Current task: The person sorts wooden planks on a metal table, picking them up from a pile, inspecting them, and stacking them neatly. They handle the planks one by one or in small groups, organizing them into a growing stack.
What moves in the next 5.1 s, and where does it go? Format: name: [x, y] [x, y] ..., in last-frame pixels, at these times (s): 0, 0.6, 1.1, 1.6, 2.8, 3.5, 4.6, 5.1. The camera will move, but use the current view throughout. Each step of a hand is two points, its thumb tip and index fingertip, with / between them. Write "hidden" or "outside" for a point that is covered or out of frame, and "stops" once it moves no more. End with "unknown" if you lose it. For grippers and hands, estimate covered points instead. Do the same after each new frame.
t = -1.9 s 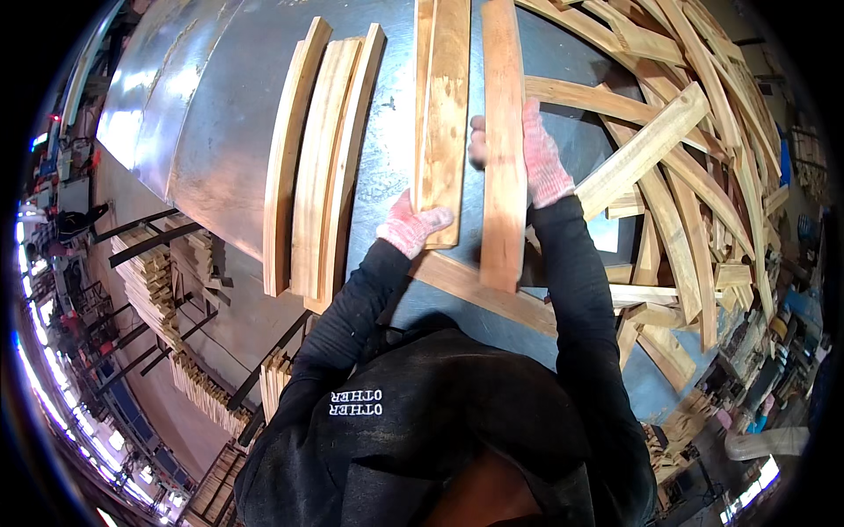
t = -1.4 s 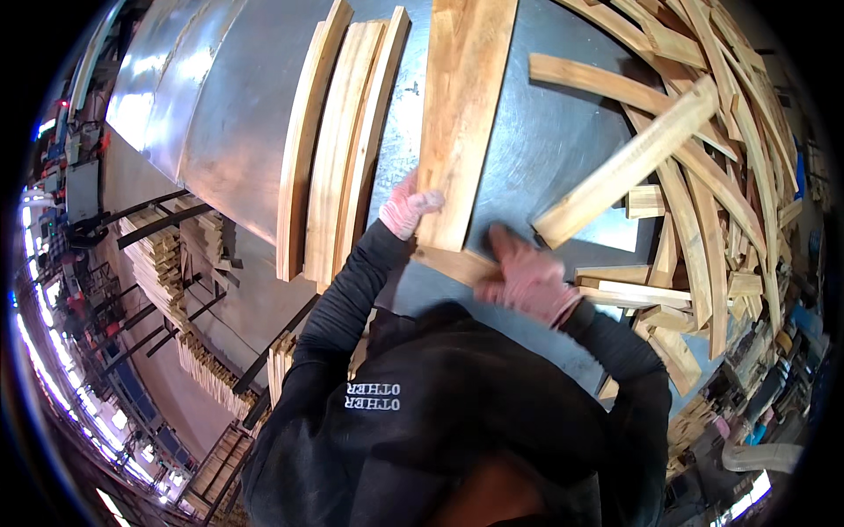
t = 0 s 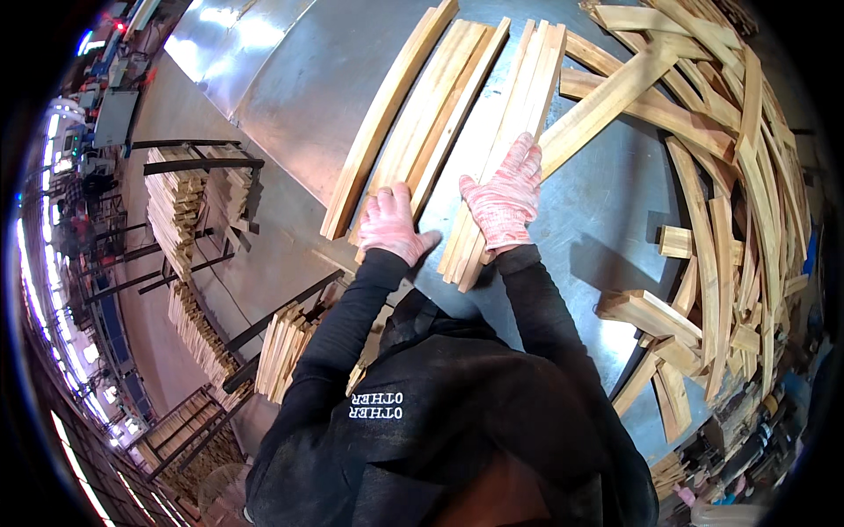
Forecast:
bundle of curved wooden planks: [508, 145] [503, 151] [479, 144] [441, 131] [354, 90] stops
reddish wooden plank: [517, 152] [513, 158] [491, 149] [458, 134] hidden hidden hidden hidden
tan wooden plank: [527, 152] [525, 158] [504, 150] [471, 136] hidden hidden hidden hidden
curved pale wooden plank: [380, 119] [380, 119] [380, 119] [343, 98] [297, 70] stops
small bunch of pale planks: [429, 125] [428, 120] [421, 137] [329, 81] stops
wide pale wooden plank: [600, 105] [600, 105] [600, 105] [600, 105] [592, 119] [460, 62] [449, 98] [411, 76]
orange-brown wooden plank: [646, 105] [646, 105] [646, 105] [646, 105] [646, 105] [628, 93] [473, 84] [421, 81]
curved tan wooden plank: [613, 69] [613, 69] [613, 69] [613, 69] [613, 69] [613, 69] [613, 69] [588, 26]
left hand: [429, 233]/[400, 186] [420, 206]/[386, 159] [407, 190]/[389, 158] [320, 150]/[325, 144] [274, 119]/[258, 94] [389, 187]/[403, 171] [432, 168]/[427, 155] [387, 188]/[360, 148]
right hand: [468, 180]/[532, 138] [464, 187]/[525, 144] [444, 178]/[507, 133] [432, 147]/[495, 123] [515, 142]/[563, 146] [629, 108]/[637, 71] [468, 66]/[481, 71] [603, 57]/[631, 42]

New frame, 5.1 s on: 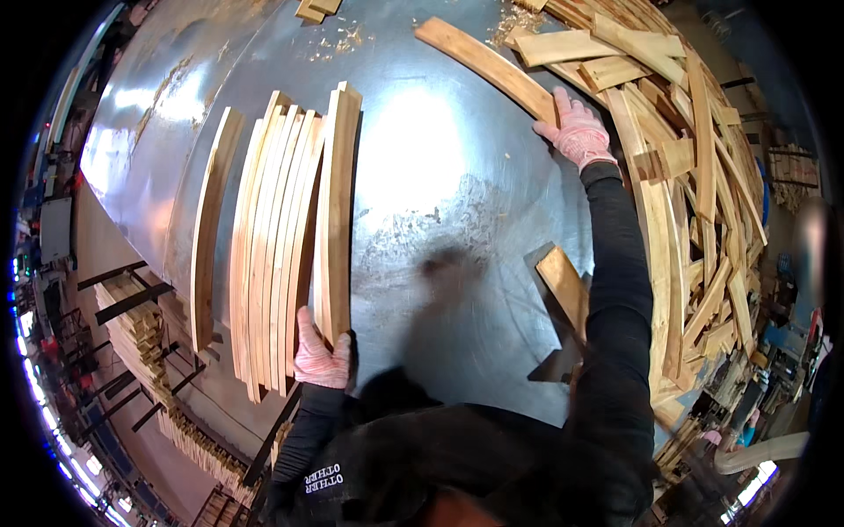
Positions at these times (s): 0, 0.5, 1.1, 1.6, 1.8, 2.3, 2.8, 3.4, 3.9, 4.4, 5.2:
wide pale wooden plank: [330, 213] [308, 245] hidden hidden hidden hidden hidden hidden hidden hidden hidden
orange-brown wooden plank: [342, 213] [320, 242] hidden hidden hidden hidden hidden hidden hidden hidden hidden
curved tan wooden plank: [514, 82] [381, 256] [335, 305] [335, 305] [335, 305] hidden hidden hidden hidden hidden hidden
knotty yellow wooden plank: [578, 303] [578, 303] [562, 364] [462, 284] [452, 275] [453, 261] [453, 261] [469, 247] [540, 8] hidden hidden
curved light wooden plank: hidden hidden [686, 320] [657, 252] [641, 240] [510, 267] [301, 209] [217, 199] [220, 233] stops
curved tan wooden plank: hidden hidden [622, 267] [622, 267] [622, 267] [622, 267] [581, 209] [590, 230] [586, 200] [581, 172] [438, 248]
left hand: [343, 341]/[303, 309] [322, 340]/[269, 298] [422, 361]/[390, 306] [433, 365]/[433, 331] [419, 345]/[425, 319] [453, 328]/[416, 278] [285, 280]/[263, 272] [220, 279]/[193, 248] [298, 324]/[258, 292] [438, 362]/[437, 319] [428, 283]/[433, 268]
right hand: [536, 120]/[564, 87] [368, 295]/[372, 262] [474, 349]/[480, 326] [658, 298]/[671, 295] [653, 318]/[670, 312] [592, 309]/[602, 278] [575, 240]/[606, 211] [427, 320]/[470, 286] outside [596, 236]/[630, 201] [583, 301]/[620, 257]

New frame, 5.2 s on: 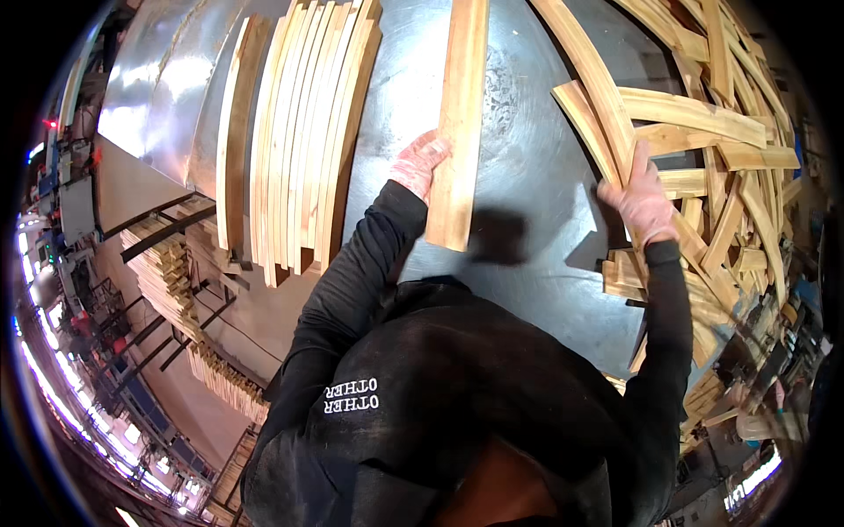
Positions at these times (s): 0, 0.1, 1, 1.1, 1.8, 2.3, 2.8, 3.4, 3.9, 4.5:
curved tan wooden plank: [460, 119] [456, 121] [429, 131] [439, 126] [369, 95] [362, 116] [362, 116] hidden hidden hidden
long curved wooden plank: [607, 112] [610, 116] [490, 78] [469, 103] [433, 101] [473, 124] outside outside stops
pale yellow wooden plank: hidden hidden hidden hidden hidden [702, 182] [702, 182] [695, 171] [507, 149] [477, 149]
reddish-brown wooden plank: hidden hidden hidden hidden [641, 155] [641, 155] [641, 155] [641, 155] [623, 151] [598, 164]
left hand: [449, 141]/[455, 134] [441, 139]/[449, 130] [438, 184]/[441, 176] [445, 164]/[446, 158] [389, 217]/[373, 181] [463, 230]/[473, 218] outside [507, 56]/[507, 33] [473, 136]/[525, 172] [474, 151]/[475, 143]
right hand: [613, 176]/[647, 133] [607, 200]/[644, 145] [490, 137]/[485, 133] [452, 189]/[474, 151] [383, 219]/[423, 164] [489, 145]/[486, 133] [506, 58]/[521, 45] [672, 157]/[695, 188] [673, 154]/[699, 126] [613, 95]/[587, 100]

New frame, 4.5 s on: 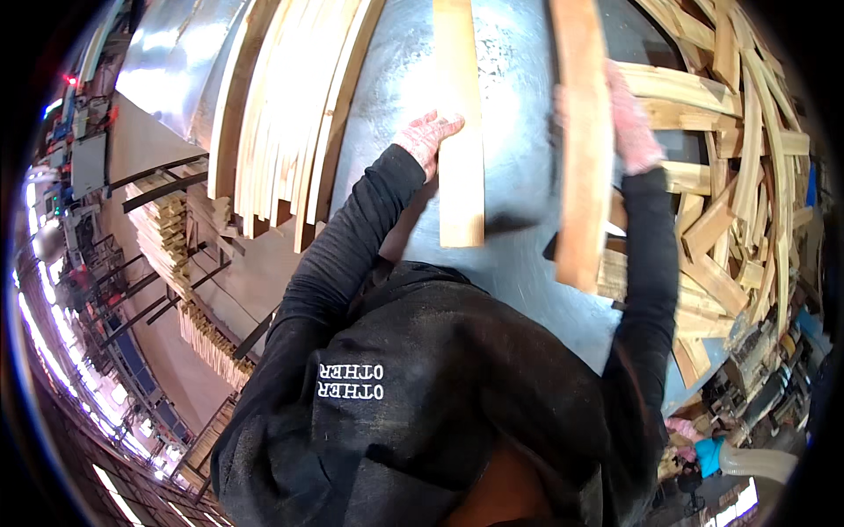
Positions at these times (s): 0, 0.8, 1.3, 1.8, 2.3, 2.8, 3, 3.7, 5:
pale yellow wooden plank: [459, 119] [468, 118] [448, 105] [447, 101] [447, 99] [415, 49] [432, 59] [437, 69] outside
reddish-brown wooden plank: [583, 138] [482, 91] [463, 92] [460, 85] [456, 88] [431, 51] [445, 68] [445, 72] outside
streaked pale wooden plank: [673, 87] [642, 102] [528, 103] stops
light wooden plank: hidden hidden [739, 103] [762, 92] [773, 147] [500, 76] [447, 90] hidden hidden
pinkish wooden plank: hidden hidden [733, 206] [733, 206] [762, 172] [537, 118] [454, 126] [488, 103] [563, 112]
left hand: [452, 117]/[457, 112] [478, 152]/[477, 140] [461, 143]/[455, 138] [454, 145]/[449, 140] [458, 148]/[444, 136] [414, 89]/[386, 92] [440, 115]/[399, 98] [426, 148]/[391, 111] outside
right hand: [601, 69]/[576, 76] [602, 109]/[595, 83] [684, 124]/[724, 135] [713, 100]/[744, 144] [713, 189]/[713, 159] [478, 182]/[459, 154] [405, 190]/[415, 173] [481, 132]/[498, 125] [490, 86]/[499, 71]

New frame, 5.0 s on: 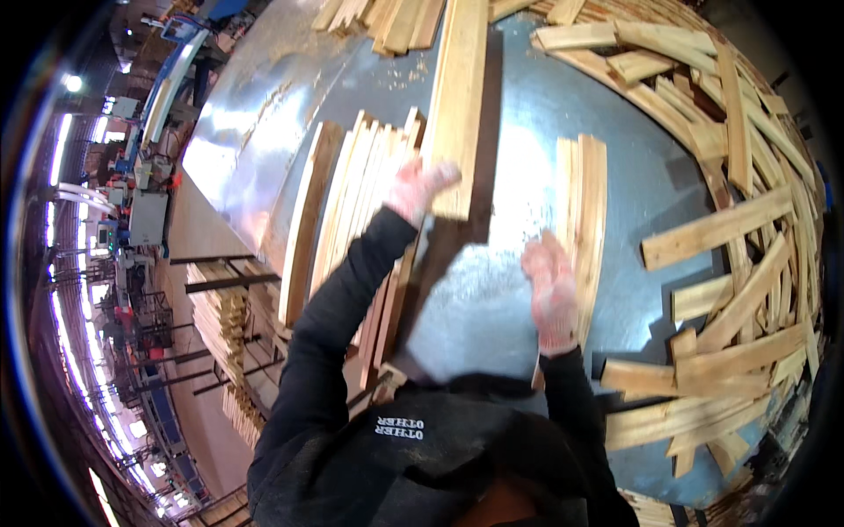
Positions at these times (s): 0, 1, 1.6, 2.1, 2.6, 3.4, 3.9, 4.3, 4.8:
pale yellow wooden plank: [455, 99] [357, 3] hidden hidden hidden hidden hidden hidden hidden
reddish-brown wooden plank: [464, 103] [364, 8] hidden hidden hidden hidden hidden hidden hidden
streaked pale wooden plank: [570, 237] [570, 237] [566, 241] [511, 280] [479, 285] [422, 303] hidden hidden hidden
pinkish wooden plank: [592, 237] [592, 237] [592, 237] [598, 247] [489, 280] [437, 308] hidden hidden hidden
golden wooden plank: [741, 356] [741, 356] [741, 356] [741, 356] [757, 360] [691, 378] [656, 341] [651, 397] [645, 431]
left hand: [452, 169]/[453, 163] [351, 26]/[336, 28] [510, 328]/[512, 314] [502, 335]/[506, 323] [480, 321]/[468, 298] [552, 370]/[550, 318] [554, 401]/[556, 376] [622, 369]/[632, 358] [656, 419]/[665, 393]
right hand: [535, 259]/[542, 237] [531, 271]/[570, 248] [549, 314]/[587, 290] [575, 306]/[605, 297] [704, 340]/[733, 367] [676, 376]/[700, 390] [635, 379]/[640, 364] [600, 449]/[595, 416] [551, 503]/[560, 477]

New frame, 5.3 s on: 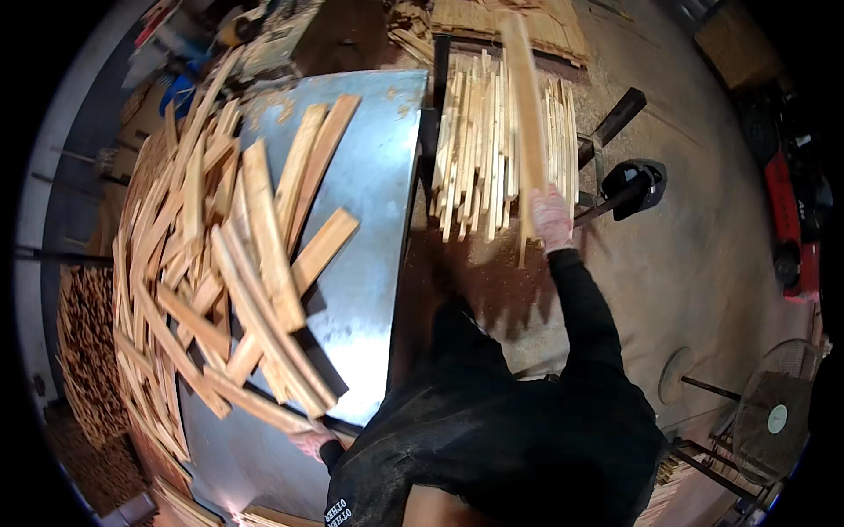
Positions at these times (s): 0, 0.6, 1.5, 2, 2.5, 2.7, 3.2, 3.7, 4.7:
golden wooden plank: [529, 132] [550, 144] hidden hidden hidden hidden hidden hidden hidden
orange-brown wooden plank: [261, 406] [277, 416] [303, 430] [297, 435] [271, 426] [276, 431] [289, 465] [292, 464] [298, 456]
pale yellow wooden plank: [262, 251] [262, 251] [262, 251] [256, 255] [260, 430] [264, 434] [277, 468] [279, 469] hidden
small stack of streaked planks: [270, 323] [270, 323] [270, 323] [270, 323] [270, 323] [274, 323] [284, 347] [232, 343] [266, 447]
left hand: [310, 423]/[285, 440] [307, 432]/[296, 439] [298, 450]/[297, 429] [338, 464]/[332, 446] [303, 430]/[304, 417] [304, 430]/[309, 424] [319, 455]/[320, 457] [324, 459]/[323, 457] [321, 475]/[323, 466]
right hand: [530, 195]/[534, 193] [550, 171]/[549, 168] [276, 323]/[270, 262] [275, 293]/[288, 277] [301, 414]/[280, 388] [281, 339]/[291, 322] [319, 382]/[311, 345] [302, 388]/[281, 354] [299, 447]/[306, 437]

